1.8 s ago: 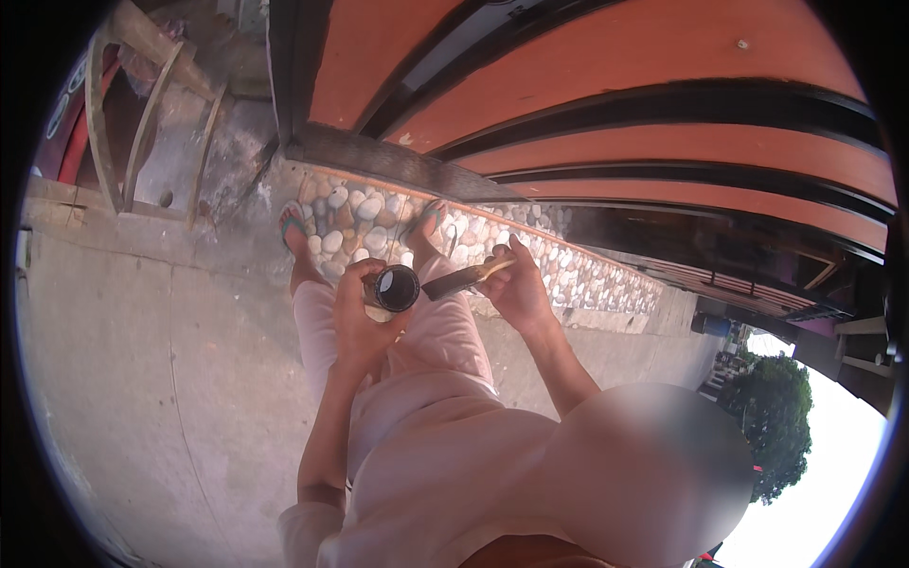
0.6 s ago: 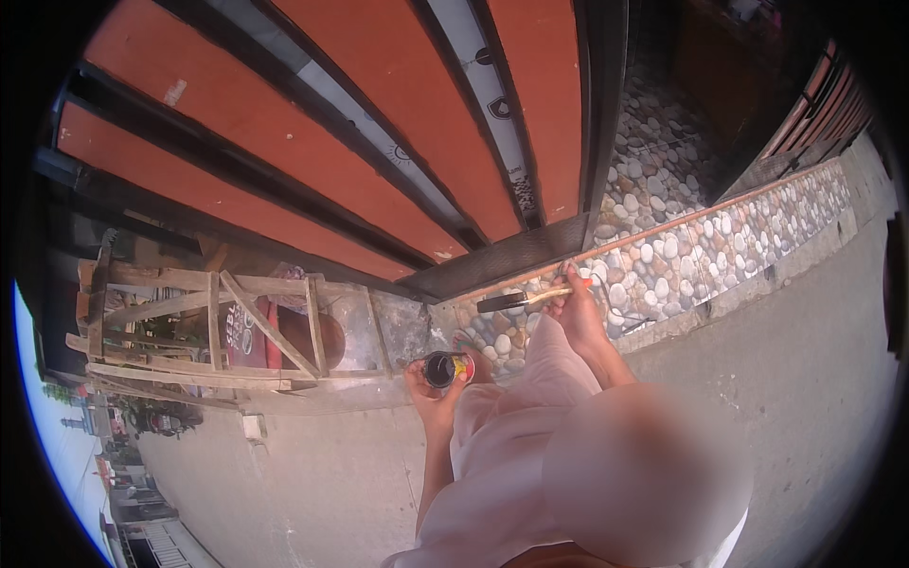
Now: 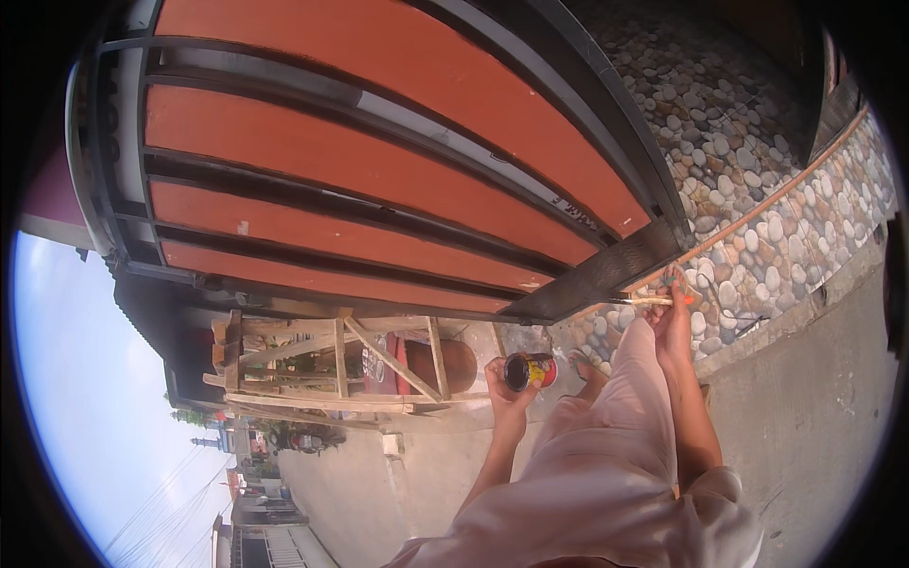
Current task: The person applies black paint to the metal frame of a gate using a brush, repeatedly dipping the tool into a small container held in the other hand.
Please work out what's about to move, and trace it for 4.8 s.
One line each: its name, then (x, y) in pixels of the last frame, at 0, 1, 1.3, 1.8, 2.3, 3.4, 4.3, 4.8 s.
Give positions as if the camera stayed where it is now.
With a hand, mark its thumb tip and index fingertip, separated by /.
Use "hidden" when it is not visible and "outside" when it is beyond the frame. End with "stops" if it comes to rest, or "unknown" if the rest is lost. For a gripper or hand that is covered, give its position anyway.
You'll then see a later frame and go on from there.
small can of black paint: (527, 372) (522, 366) (513, 374) (516, 391) (522, 382) (479, 380) (491, 388) (492, 391)
paintbrush with orange-tipped handle: (643, 300) (594, 302) (583, 305) (563, 314) (542, 324) (577, 328) (518, 262) (515, 259)
left hand: (540, 381)/(507, 360) (540, 373)/(503, 355) (530, 381)/(505, 363) (534, 400)/(514, 374) (535, 391)/(513, 365) (491, 380)/(474, 366) (500, 390)/(485, 375) (501, 392)/(486, 378)
right hand: (674, 282)/(672, 276) (619, 273)/(612, 287) (597, 284)/(590, 296) (571, 320)/(574, 311) (553, 326)/(552, 319) (592, 342)/(589, 331) (523, 267)/(514, 260) (517, 265)/(512, 257)

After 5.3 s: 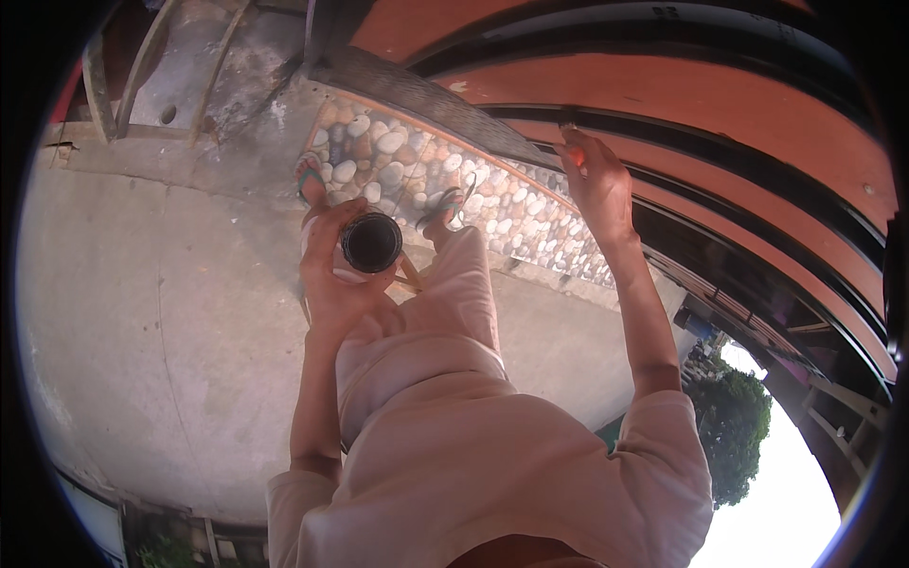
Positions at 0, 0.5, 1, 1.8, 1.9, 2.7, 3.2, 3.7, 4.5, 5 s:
small can of black paint: (368, 244) (369, 247) (427, 253) (506, 292) (510, 297) (519, 284) (529, 267) (491, 228) (450, 202) (452, 199)
paintbrush with orange-tipped handle: (572, 143) (547, 192) (540, 285) (565, 339) (568, 346) (614, 357) (615, 295) (595, 263) (533, 252) (560, 214)
left hand: (392, 260)/(362, 205) (388, 260)/(362, 206) (439, 270)/(428, 221) (511, 311)/(515, 268) (517, 317)/(521, 273) (525, 310)/(528, 263) (534, 287)/(540, 242) (502, 247)/(495, 197) (462, 215)/(451, 175) (469, 216)/(454, 168)
right hand: (561, 149)/(570, 138) (539, 200)/(551, 188) (572, 275)/(565, 274) (555, 339)/(566, 334) (571, 345)/(574, 339) (619, 359)/(625, 357) (635, 292)/(621, 284) (624, 260)/(614, 252) (552, 279)/(547, 270) (600, 207)/(581, 206)

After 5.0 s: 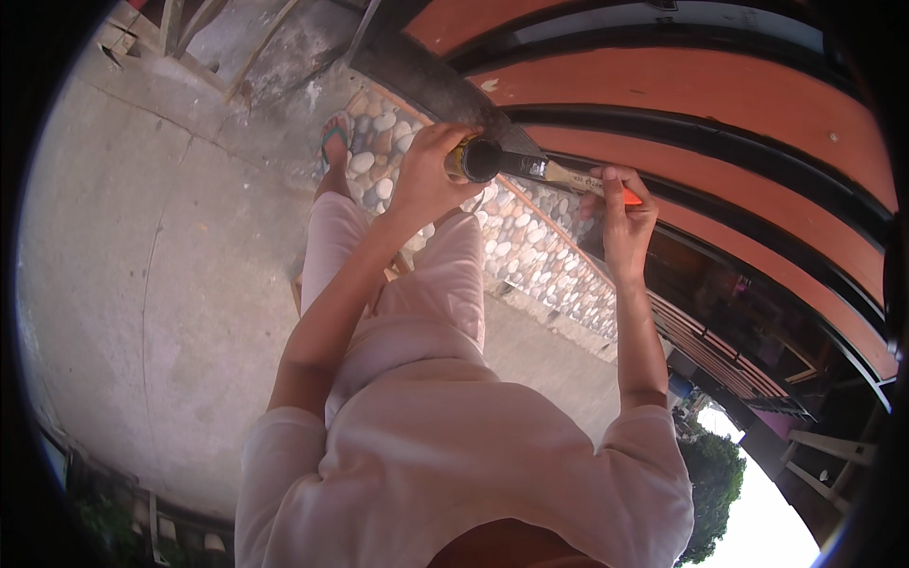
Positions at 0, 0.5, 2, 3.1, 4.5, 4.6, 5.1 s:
small can of black paint: (474, 159) (462, 153) (393, 213) (404, 214) stops
paintbrush with orange-tipped handle: (571, 177) (605, 164) (603, 126) (613, 126) (708, 155) (706, 149) (718, 157)
left hand: (486, 179)/(481, 131) (474, 172)/(467, 127) (403, 227)/(391, 190) (412, 227)/(402, 191) stops
right hand: (607, 171)/(589, 174) (629, 179)/(631, 169) (590, 122)/(604, 125) (607, 119)/(619, 120) (713, 146)/(720, 154) (711, 142)/(719, 149) (722, 147)/(729, 154)

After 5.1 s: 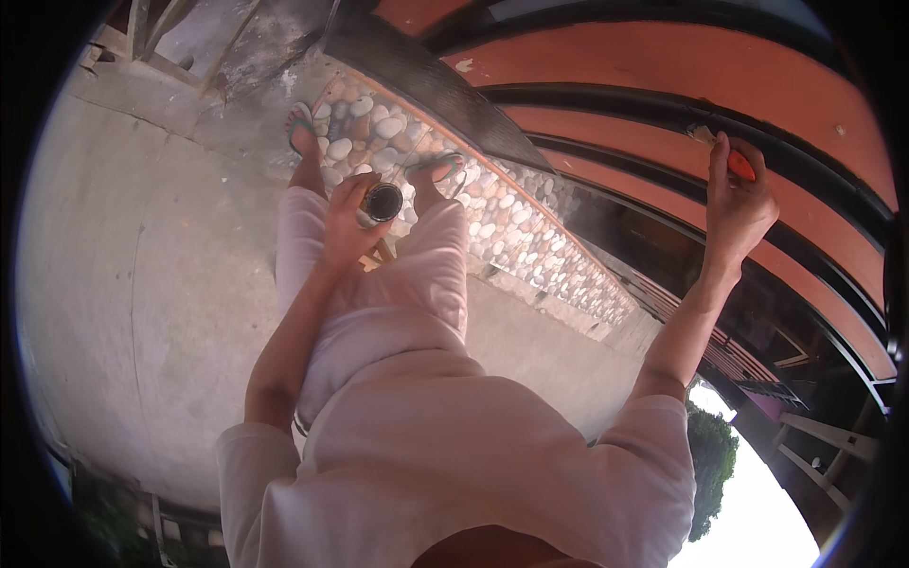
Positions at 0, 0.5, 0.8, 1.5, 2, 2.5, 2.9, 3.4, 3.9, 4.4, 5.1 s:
paintbrush with orange-tipped handle: (712, 145) (708, 147) (674, 126) (733, 157) (717, 139) (692, 131) (724, 145) (721, 142) (762, 177) (799, 208) (825, 234)
right hand: (716, 134)/(724, 142) (712, 142)/(720, 148) (679, 117)/(690, 126) (740, 143)/(750, 157) (727, 126)/(737, 138) (703, 118)/(711, 131) (733, 135)/(740, 146) (726, 131)/(734, 143) (768, 168)/(776, 176) (808, 204)/(812, 210) (836, 230)/(835, 239)

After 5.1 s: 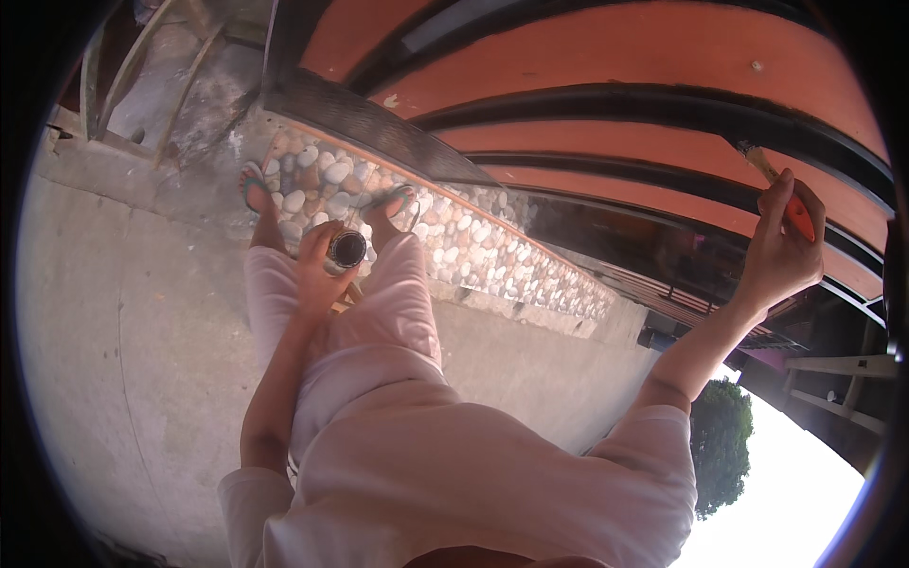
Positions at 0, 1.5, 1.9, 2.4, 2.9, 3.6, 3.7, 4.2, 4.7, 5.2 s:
paintbrush with orange-tipped handle: (768, 175) (756, 148) (783, 155) (819, 176) (820, 206) (825, 195) (862, 235) (871, 208) hidden hidden
right hand: (778, 167)/(782, 176) (754, 136)/(768, 154) (779, 143)/(793, 160) (826, 168)/(828, 173) (829, 201)/(832, 208) (836, 193)/(837, 202) (874, 242)/(871, 246) unknown

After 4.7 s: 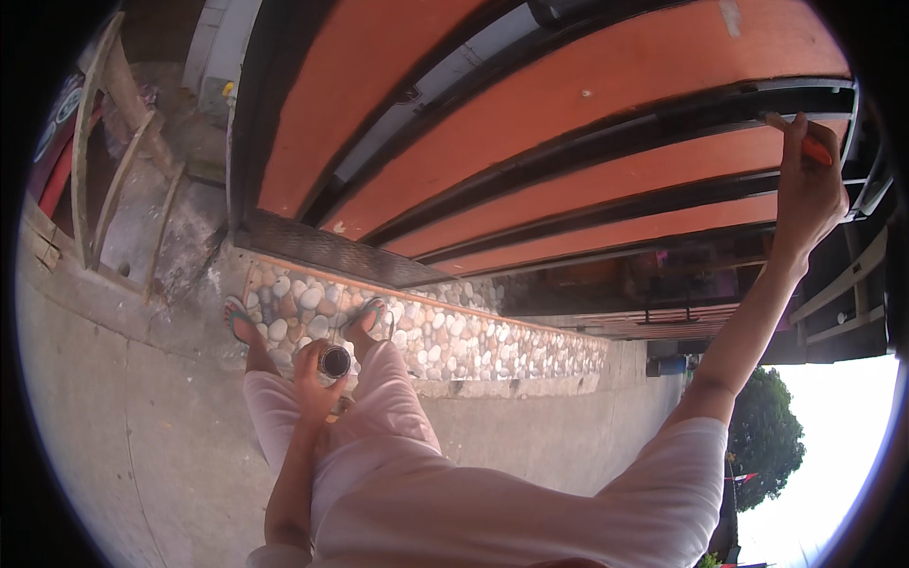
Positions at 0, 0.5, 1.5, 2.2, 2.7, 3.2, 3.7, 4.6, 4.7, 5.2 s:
paintbrush with orange-tipped handle: (790, 131) (810, 130) (773, 143) (716, 129) (748, 165) (720, 181) (723, 178) (788, 124) (793, 123) (830, 120)
right hand: (794, 113)/(798, 128) (814, 113)/(819, 124) (782, 122)/(787, 138) (723, 108)/(727, 123) (761, 162)/(766, 159) (727, 190)/(732, 181) (732, 183)/(736, 175) (785, 103)/(795, 117) (786, 101)/(796, 115) (826, 105)/(834, 116)

